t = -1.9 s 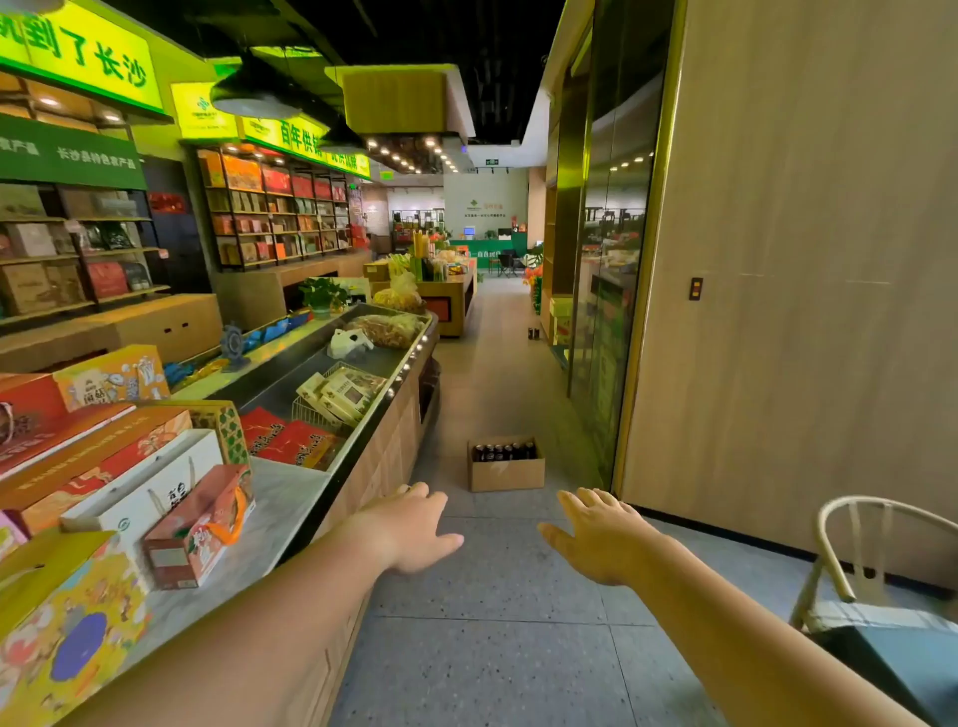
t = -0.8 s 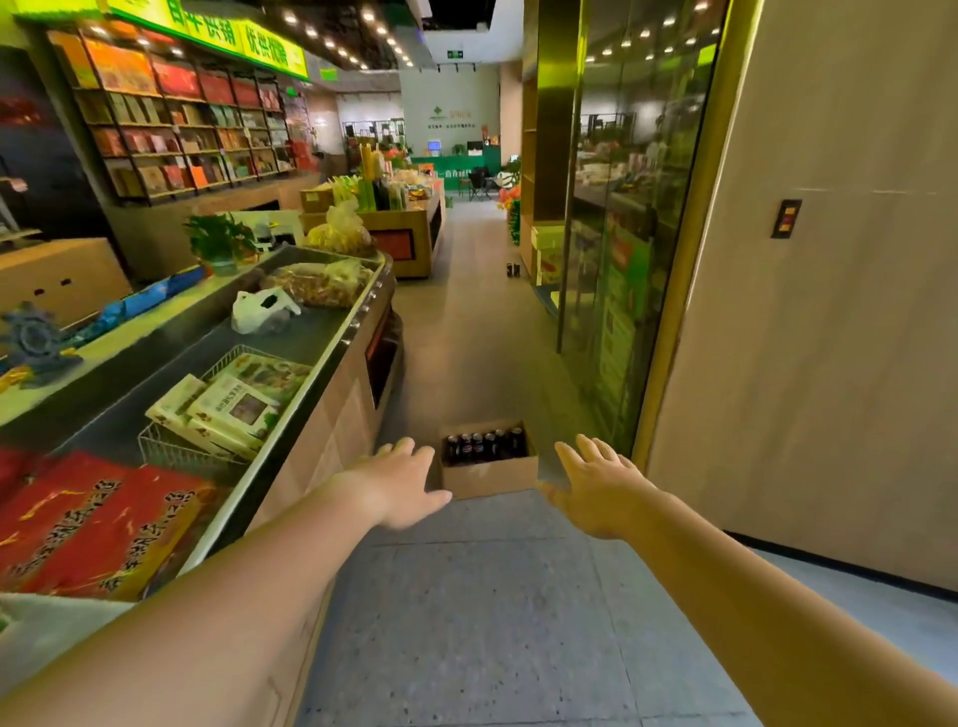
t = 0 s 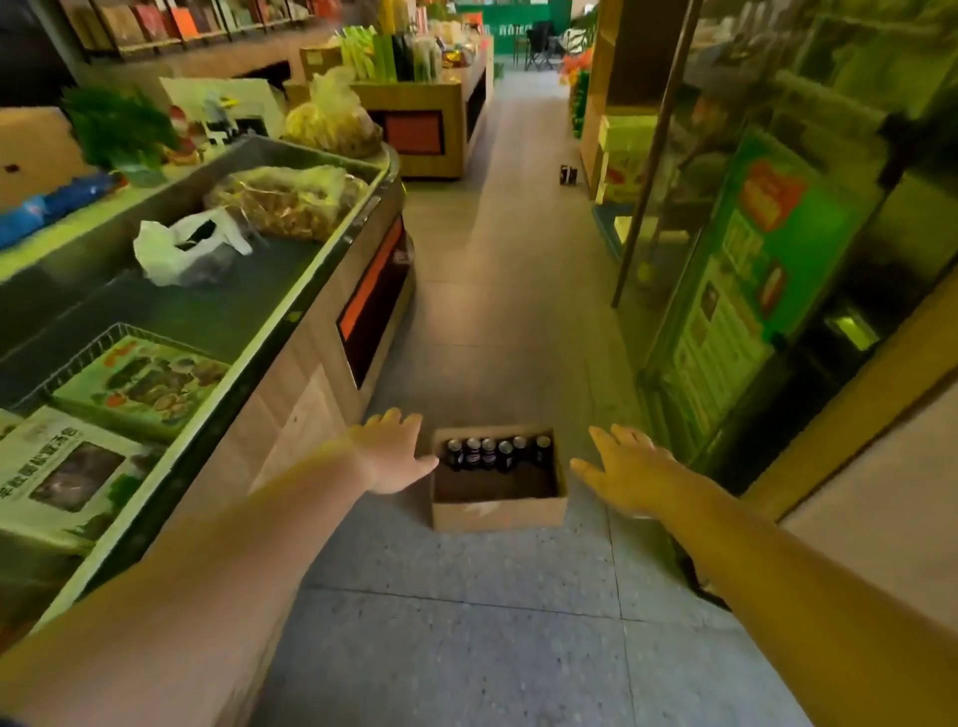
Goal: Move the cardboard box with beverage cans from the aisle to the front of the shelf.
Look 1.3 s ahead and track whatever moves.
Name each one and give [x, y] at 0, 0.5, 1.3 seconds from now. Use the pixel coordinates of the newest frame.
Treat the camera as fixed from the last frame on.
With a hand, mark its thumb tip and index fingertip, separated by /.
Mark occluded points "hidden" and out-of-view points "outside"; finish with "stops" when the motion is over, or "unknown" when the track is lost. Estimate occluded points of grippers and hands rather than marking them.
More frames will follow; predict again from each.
left hand: [442, 446]/[423, 405] [478, 382]/[462, 374] [446, 460]/[432, 464]
right hand: [572, 451]/[591, 418] [550, 381]/[561, 372] [543, 452]/[562, 456]

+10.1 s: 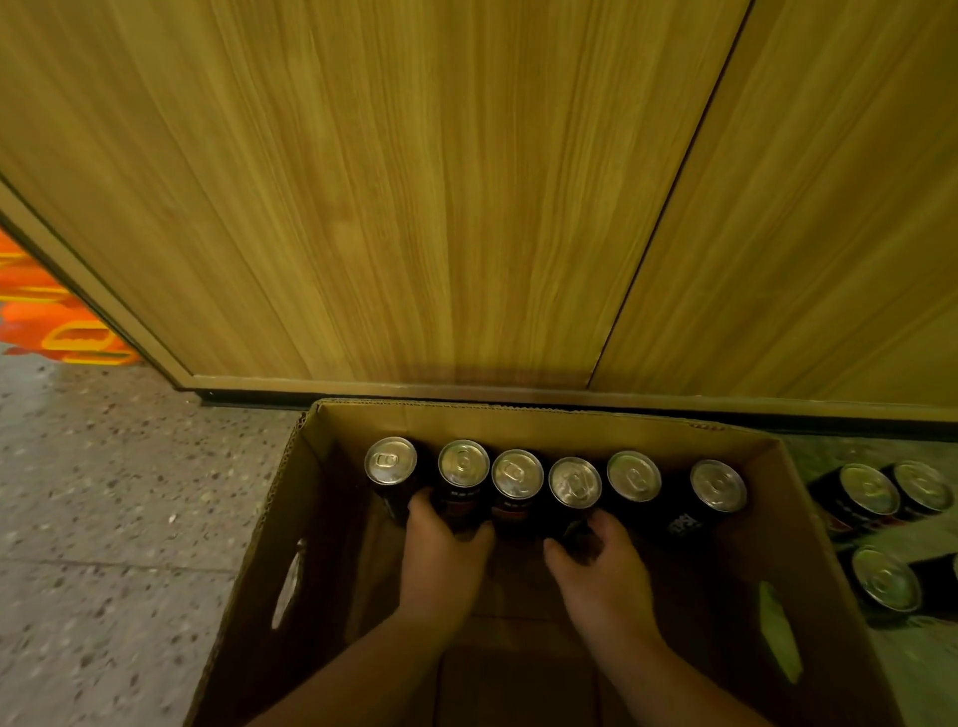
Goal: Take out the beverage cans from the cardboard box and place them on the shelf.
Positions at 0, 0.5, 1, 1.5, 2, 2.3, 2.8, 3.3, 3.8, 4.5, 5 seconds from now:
black Pepsi can: [463, 481] [462, 479] [460, 479] [418, 347] hidden hidden hidden hidden hidden hidden hidden
black Pepsi can: [572, 498] [569, 491] [572, 501] [789, 379] hidden hidden hidden hidden hidden hidden hidden
left hand: [492, 529]/[449, 487] [479, 507]/[449, 483] [484, 513]/[454, 471] [482, 438]/[419, 337] unknown
right hand: [544, 540]/[585, 506] [535, 516]/[581, 488] [531, 530]/[566, 479] [665, 461]/[724, 323] unknown

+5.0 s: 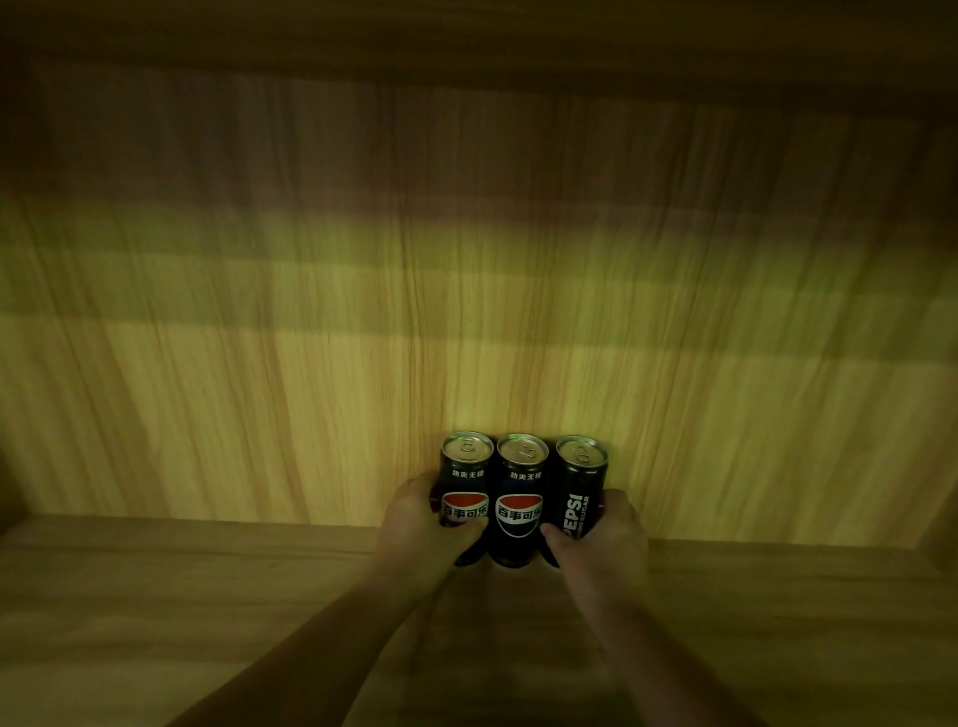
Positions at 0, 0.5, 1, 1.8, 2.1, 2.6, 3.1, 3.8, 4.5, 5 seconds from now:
left hand: [483, 522]/[460, 479] [482, 548]/[445, 487] [472, 570]/[438, 496] [461, 571]/[427, 513] [457, 581]/[423, 528] [454, 583]/[428, 532] [462, 612]/[429, 563] outside unknown
right hand: [545, 527]/[586, 496] [563, 551]/[599, 491] [566, 542]/[572, 492] [545, 524]/[590, 504] [544, 521]/[590, 501] [550, 537]/[585, 503] [552, 579]/[604, 536] outside unknown

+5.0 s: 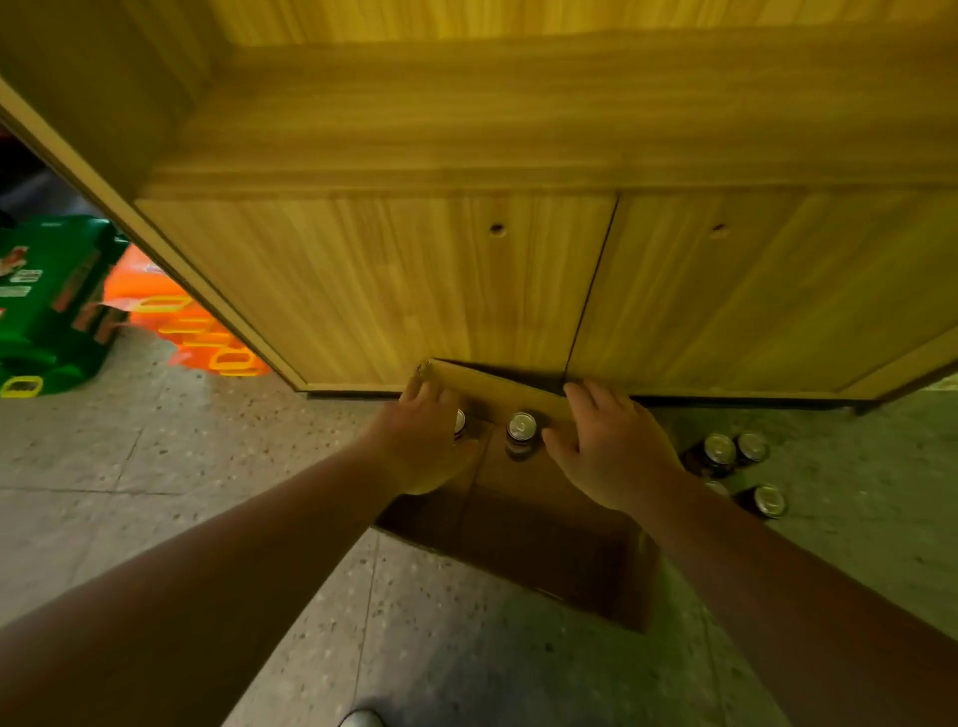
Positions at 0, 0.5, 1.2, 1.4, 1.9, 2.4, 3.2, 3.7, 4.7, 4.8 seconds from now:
black Pepsi can: [458, 426] [458, 426] [450, 419] [439, 385] hidden hidden hidden hidden hidden hidden
black Pepsi can: [521, 435] [521, 435] [525, 430] [534, 401] hidden hidden hidden hidden hidden hidden
left hand: [477, 436]/[455, 394] [459, 463]/[437, 446] [467, 438]/[449, 403] [461, 411]/[443, 359] unknown
right hand: [545, 423]/[569, 381] [512, 464]/[540, 432] [505, 445]/[528, 418] [509, 417]/[531, 383] unknown

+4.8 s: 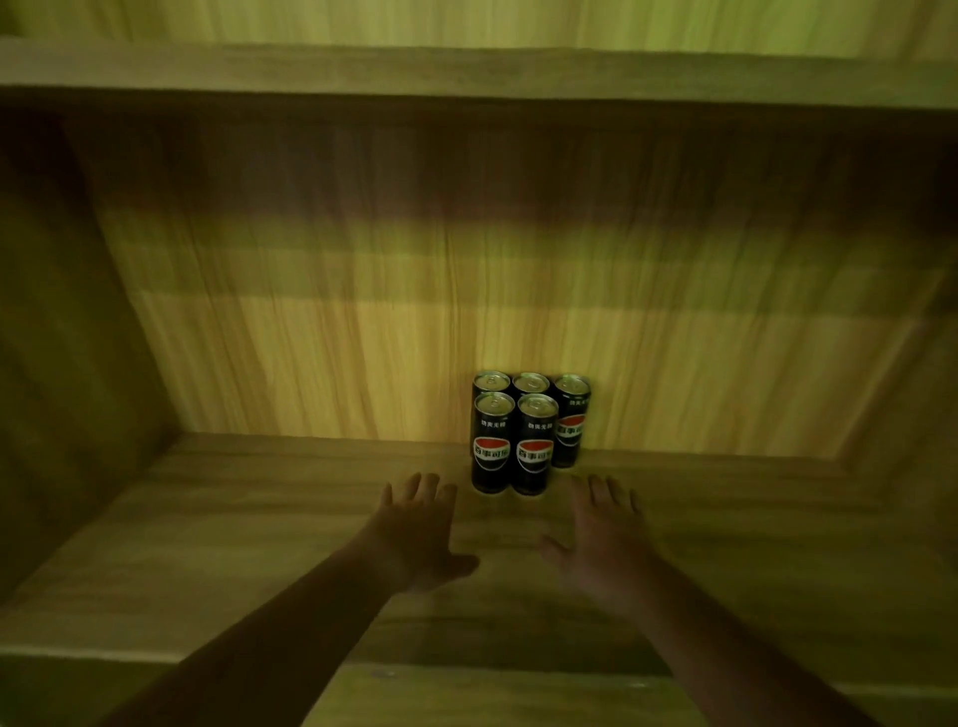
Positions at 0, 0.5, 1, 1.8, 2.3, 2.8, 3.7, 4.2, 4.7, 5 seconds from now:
black Pepsi can: outside outside outside outside outside outside outside outside [490, 521] [495, 484]
black Pepsi can: outside outside outside outside outside outside outside outside [615, 527] [569, 492]
left hand: [479, 558]/[455, 479] outside/[482, 661] outside outside outside outside outside [525, 722]/[499, 619] [509, 530]/[486, 482] [515, 495]/[490, 454]
right hand: [533, 529]/[571, 467] outside/[641, 641] outside outside outside outside outside outside/[776, 660] [586, 548]/[609, 489] [548, 516]/[566, 474]

